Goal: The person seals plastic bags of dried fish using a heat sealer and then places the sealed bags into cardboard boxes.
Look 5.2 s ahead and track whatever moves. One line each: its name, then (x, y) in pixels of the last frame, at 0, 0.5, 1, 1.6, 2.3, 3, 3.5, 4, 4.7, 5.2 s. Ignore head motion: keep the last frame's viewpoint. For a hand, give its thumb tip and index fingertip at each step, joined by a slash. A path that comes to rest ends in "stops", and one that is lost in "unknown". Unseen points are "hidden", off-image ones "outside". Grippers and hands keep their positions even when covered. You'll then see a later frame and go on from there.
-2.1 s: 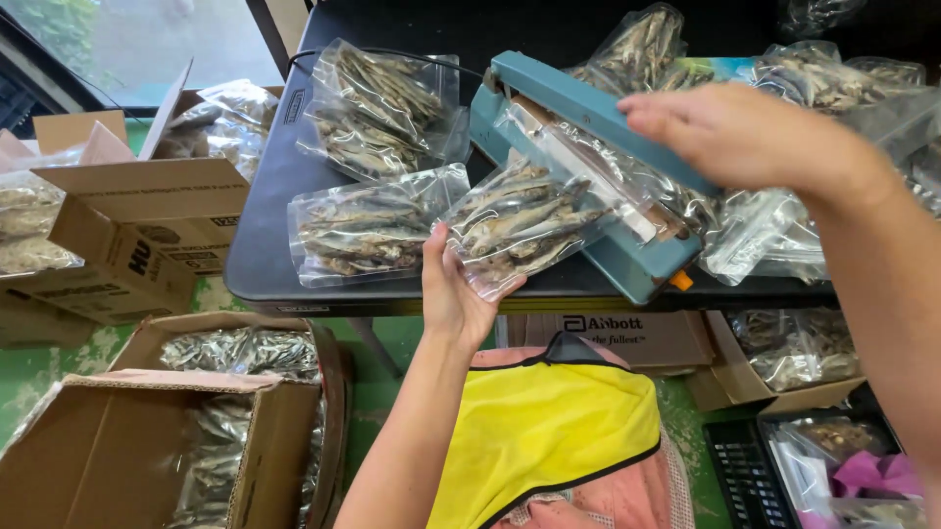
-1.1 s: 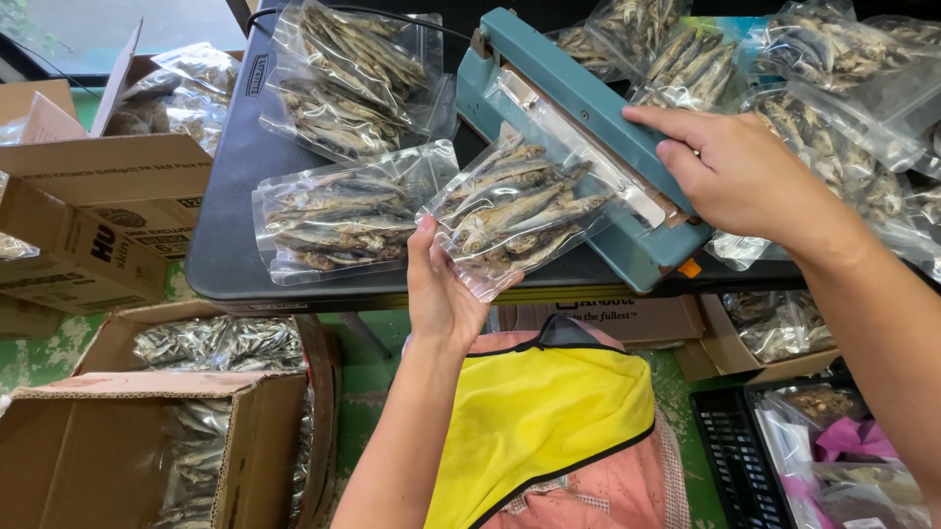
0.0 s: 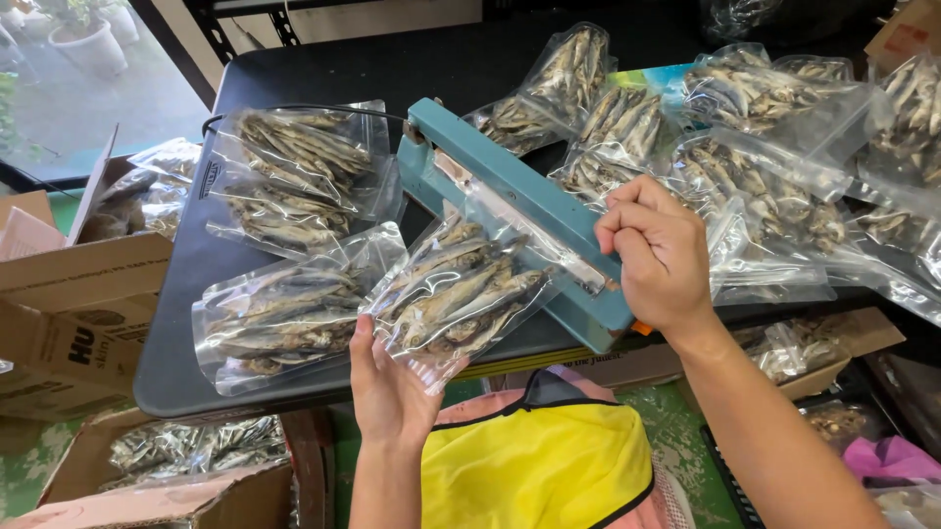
teal heat sealer: (518, 223) (529, 255) outside stops
clear bag of dried fish: (459, 294) (456, 289) (639, 399) (713, 182) (713, 182) hidden hidden hidden hidden hidden
clear bag of dried fish: (291, 313) (291, 313) (291, 313) (291, 313) (400, 468) outside outside outside outside (426, 489)
left hand: (363, 316)/(404, 285) (371, 313)/(418, 283) (524, 361)/(549, 330) (560, 354)/(528, 305) outside outside outside outside (373, 488)/(372, 488) (380, 512)/(392, 521)
right hand: (627, 226)/(607, 257) (620, 208)/(603, 240) (731, 407)/(709, 356) (775, 254)/(874, 203) outside/(427, 415) outside/(423, 454) outside outside outside (546, 447)/(534, 420)

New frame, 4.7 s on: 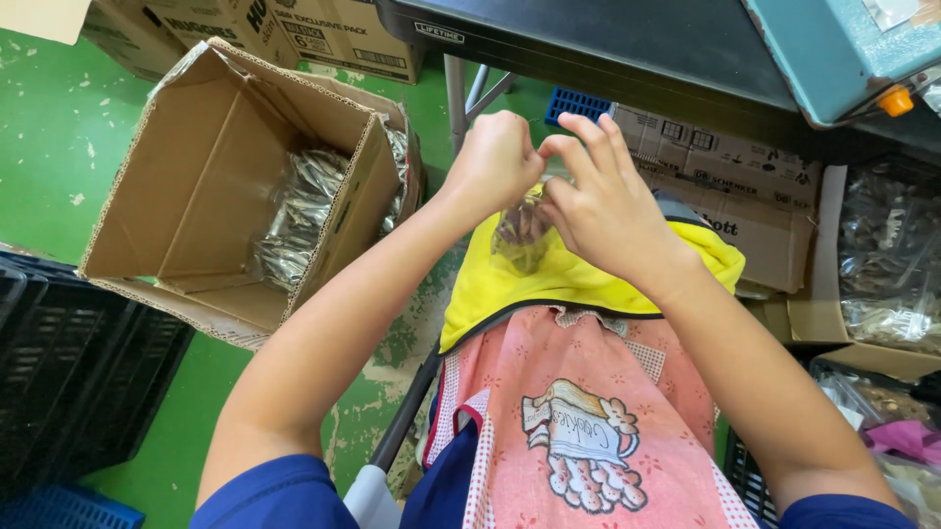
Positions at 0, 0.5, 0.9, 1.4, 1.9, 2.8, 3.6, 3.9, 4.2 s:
clear bag of dried fish: (523, 228) (581, 181) (584, 191) (594, 207) (547, 216) (582, 196) (565, 213) (569, 223) (570, 222)
yellow and grey cloth: (566, 272) (566, 272) (583, 272) (564, 256) (536, 266) (562, 256) (562, 273) stops
left hand: (535, 157)/(528, 163) (554, 156)/(559, 169) (559, 159)/(565, 168) (594, 174)/(594, 184) (558, 137)/(560, 144) (592, 164)/(594, 148) (564, 171)/(562, 161) (584, 183)/(582, 178) (581, 183)/(581, 179)
right hand: (542, 206)/(564, 197) (704, 196)/(709, 166) (729, 293)/(730, 295) (682, 205)/(724, 207) (556, 188)/(565, 127) (599, 157)/(644, 81) (605, 186)/(617, 133) (588, 179)/(603, 124) (584, 175)/(609, 131)

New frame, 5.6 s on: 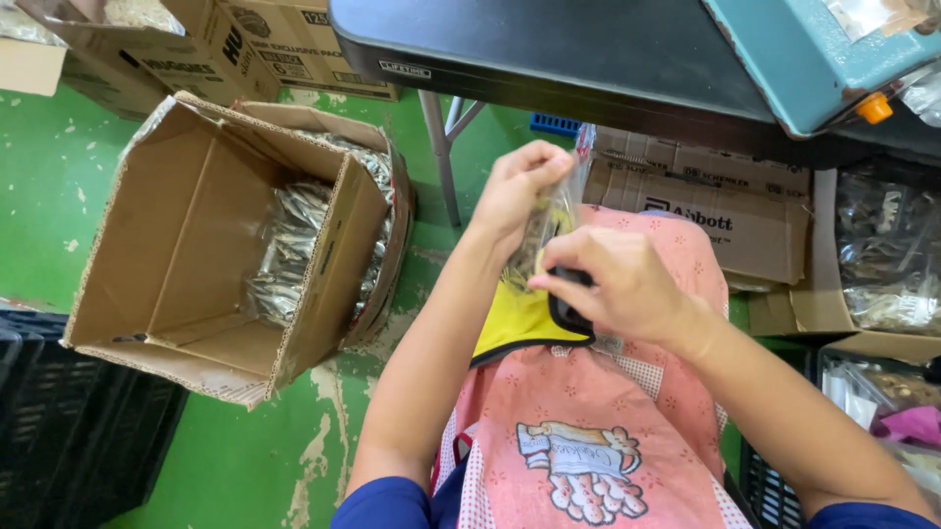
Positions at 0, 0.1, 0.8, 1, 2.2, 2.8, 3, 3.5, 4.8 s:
clear bag of dried fish: (544, 228) (560, 227) (529, 236) (529, 239) (510, 252) (543, 263) (539, 262) (506, 291) (507, 269)
yellow and grey cloth: (529, 316) (525, 321) (539, 280) (539, 280) (528, 306) (582, 295) (567, 296) (627, 280) (627, 280)
left hand: (569, 159)/(569, 158) (593, 179)/(594, 176) (539, 188)/(540, 172) (539, 190)/(541, 172) (500, 197)/(499, 194) (530, 208)/(528, 214) (526, 208)/(524, 204) (515, 291)/(493, 228) (508, 349)/(544, 278)
right hand: (532, 281)/(542, 262) (520, 297)/(520, 273) (552, 169)/(582, 121) (550, 171)/(594, 117) (581, 263)/(553, 217) (703, 274)/(716, 201) (638, 283)/(655, 197) (552, 272)/(566, 271) (551, 278)/(553, 274)

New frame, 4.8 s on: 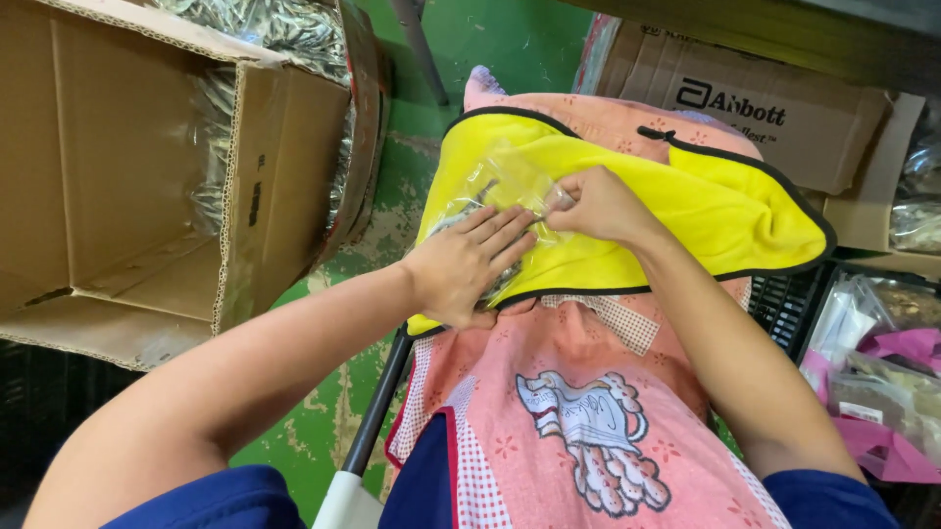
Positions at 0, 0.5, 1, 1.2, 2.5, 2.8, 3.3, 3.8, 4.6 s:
clear bag of dried fish: (493, 213) (500, 211) (504, 210) (500, 211) (490, 212) (501, 220) (579, 120) outside outside
left hand: (489, 315)/(538, 233) (489, 309)/(535, 229) (494, 308)/(544, 230) (494, 309)/(544, 229) (495, 304)/(535, 228) (497, 308)/(534, 233) (434, 249)/(477, 122) outside outside
right hand: (547, 224)/(551, 217) (536, 211)/(544, 206) (547, 220)/(557, 212) (537, 202)/(550, 202) (468, 150)/(481, 155) (494, 180)/(504, 174) (778, 64)/(749, 89) unknown

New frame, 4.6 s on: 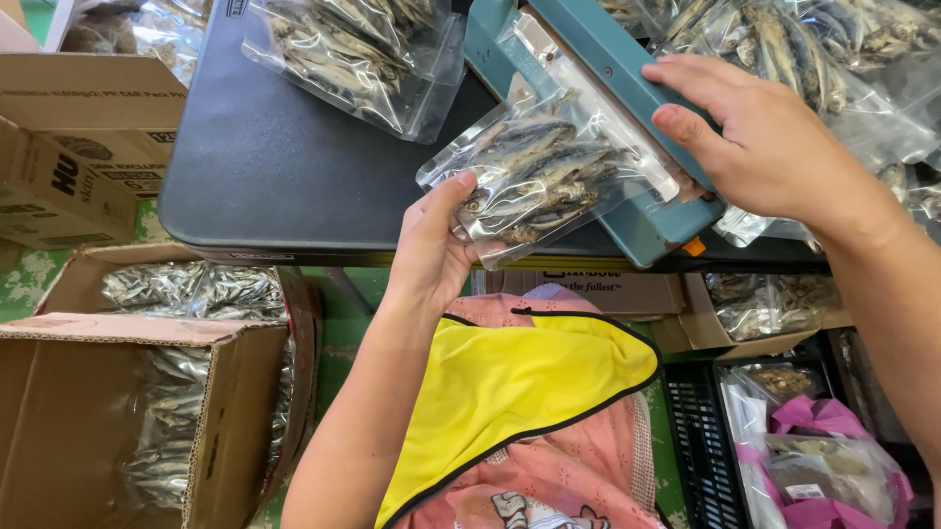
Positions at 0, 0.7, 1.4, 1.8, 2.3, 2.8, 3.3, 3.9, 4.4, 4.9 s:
teal heat sealer: (595, 118) (591, 113) (602, 102) (604, 101) (606, 104) (704, 118) (676, 351) stops
clear bag of dried fish: (537, 173) (538, 170) (535, 178) (532, 179) (528, 174) (574, 235) outside outside outside hidden
clear bag of dried fish: (350, 73) (350, 73) (350, 73) (350, 73) (350, 73) (350, 73) (350, 73) (350, 73) (361, 64) (356, 243)
left hand: (473, 176)/(485, 176) (471, 175)/(483, 173) (470, 179)/(488, 175) (470, 181)/(482, 175) (467, 180)/(480, 173) (476, 276)/(507, 231) (779, 331)/(779, 285) (738, 283)/(744, 239) (446, 138)/(436, 110) (405, 317)/(408, 310)
right hand: (663, 117)/(649, 67) (661, 116)/(649, 64) (729, 134)/(667, 113) (728, 141)/(716, 171) (732, 115)/(699, 168) (819, 144)/(839, 46) outside (827, 234)/(789, 236) (458, 186)/(458, 153) (435, 303)/(452, 214)

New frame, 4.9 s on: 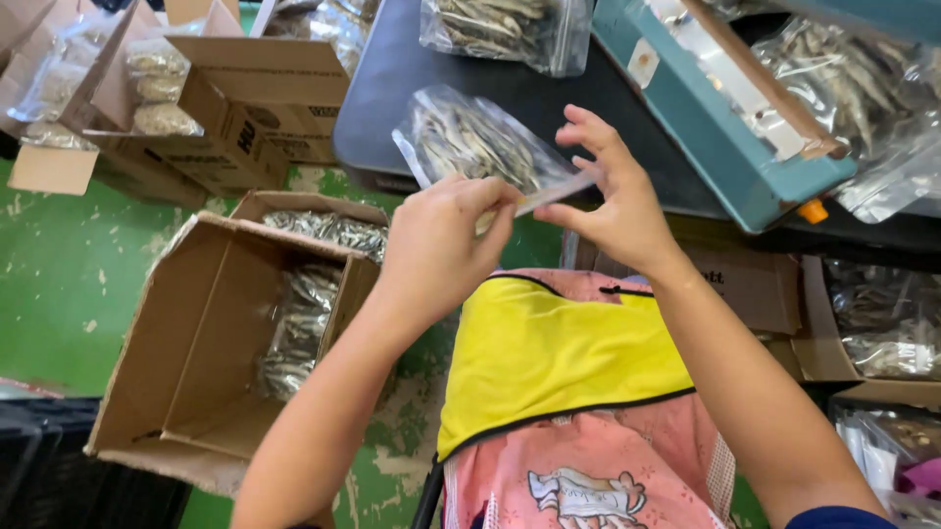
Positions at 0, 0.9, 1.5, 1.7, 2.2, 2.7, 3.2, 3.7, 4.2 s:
clear bag of dried fish: (478, 151) (491, 366) (493, 346) (503, 329) (551, 316) (507, 340) (514, 344) stops
yellow and grey cloth: (551, 353) (551, 353) (551, 353) (551, 353) (587, 359) (530, 366) (523, 368) (515, 370) (526, 370)
left hand: (508, 213)/(511, 210) (493, 343)/(487, 335) (468, 297)/(468, 303) (485, 294)/(482, 312) (526, 289)/(531, 306) (510, 288)/(508, 295) (476, 284)/(482, 280) (455, 361)/(449, 319) (520, 303)/(522, 297)
right hand: (532, 214)/(559, 136) (500, 353)/(500, 336) (513, 357)/(532, 350) (552, 379)/(548, 342) (749, 347)/(751, 353) (509, 366)/(530, 356) (519, 302)/(533, 294) (521, 299)/(541, 293) (521, 298)/(528, 275)

